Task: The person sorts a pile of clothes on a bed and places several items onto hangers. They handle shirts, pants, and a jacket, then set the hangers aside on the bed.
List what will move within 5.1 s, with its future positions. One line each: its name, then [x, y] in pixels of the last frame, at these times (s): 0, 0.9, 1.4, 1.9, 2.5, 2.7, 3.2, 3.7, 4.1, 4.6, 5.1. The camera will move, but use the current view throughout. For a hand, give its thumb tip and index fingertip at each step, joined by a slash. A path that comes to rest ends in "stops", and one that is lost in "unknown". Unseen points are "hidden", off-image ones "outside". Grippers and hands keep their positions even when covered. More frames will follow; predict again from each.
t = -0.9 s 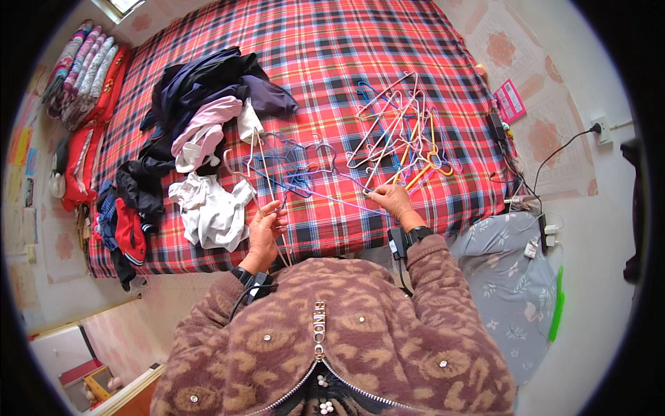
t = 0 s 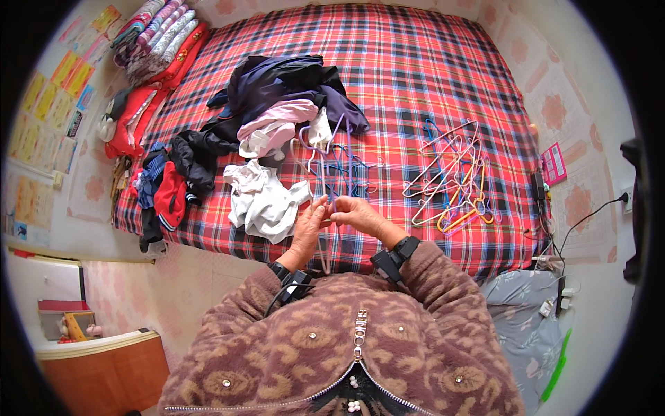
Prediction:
pale pink hanger: [315, 200] [310, 194] [298, 195] [289, 187] [290, 189] [292, 185] [297, 187] [308, 185] [293, 200] [289, 220] [273, 217]
purple hanger: [330, 172] [314, 190] [303, 194] [296, 183] [299, 184] [301, 181] [304, 183] [314, 177] [295, 194] [292, 213] [281, 215]
pale pink hanger: [441, 185] [441, 185] [441, 185] [442, 193] [439, 193] [438, 193] [440, 193] [447, 190] [446, 183] [442, 186] [427, 175]
left hand: [320, 206]/[326, 198] [320, 210]/[329, 208] [307, 204]/[315, 202] [293, 195]/[300, 193] [296, 193]/[302, 191] [299, 192]/[305, 189] [303, 193]/[309, 190] [313, 199]/[319, 196] [306, 221]/[313, 213] [303, 236]/[310, 228] [285, 222]/[289, 212]
right hand: [332, 216]/[330, 213] [323, 245]/[316, 238] [402, 210]/[399, 211] [417, 230]/[416, 231] [411, 229]/[409, 232] [411, 229]/[409, 231] [413, 226]/[410, 229] [425, 225]/[423, 227] [433, 217]/[432, 216] [435, 218]/[434, 217] [419, 211]/[418, 210]

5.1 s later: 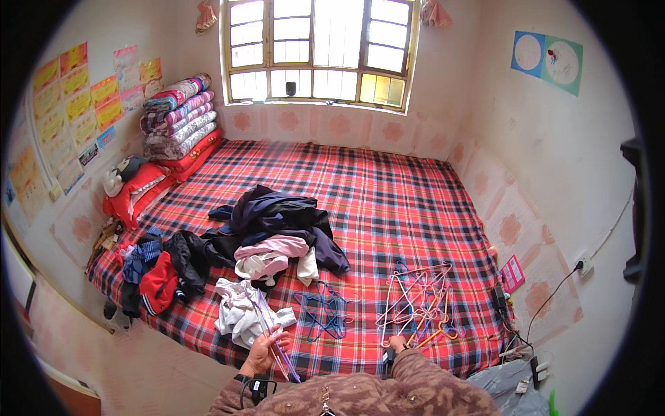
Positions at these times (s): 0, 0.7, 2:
purple hanger: [273, 331] [291, 339] [266, 345]
pale pink hanger: [397, 307] [394, 295] [259, 345]
left hand: [277, 337]/[280, 330] [282, 342]/[287, 339] [263, 339]/[274, 331]
right hand: [390, 337]/[389, 337] [398, 318]/[397, 313] [285, 372]/[284, 362]

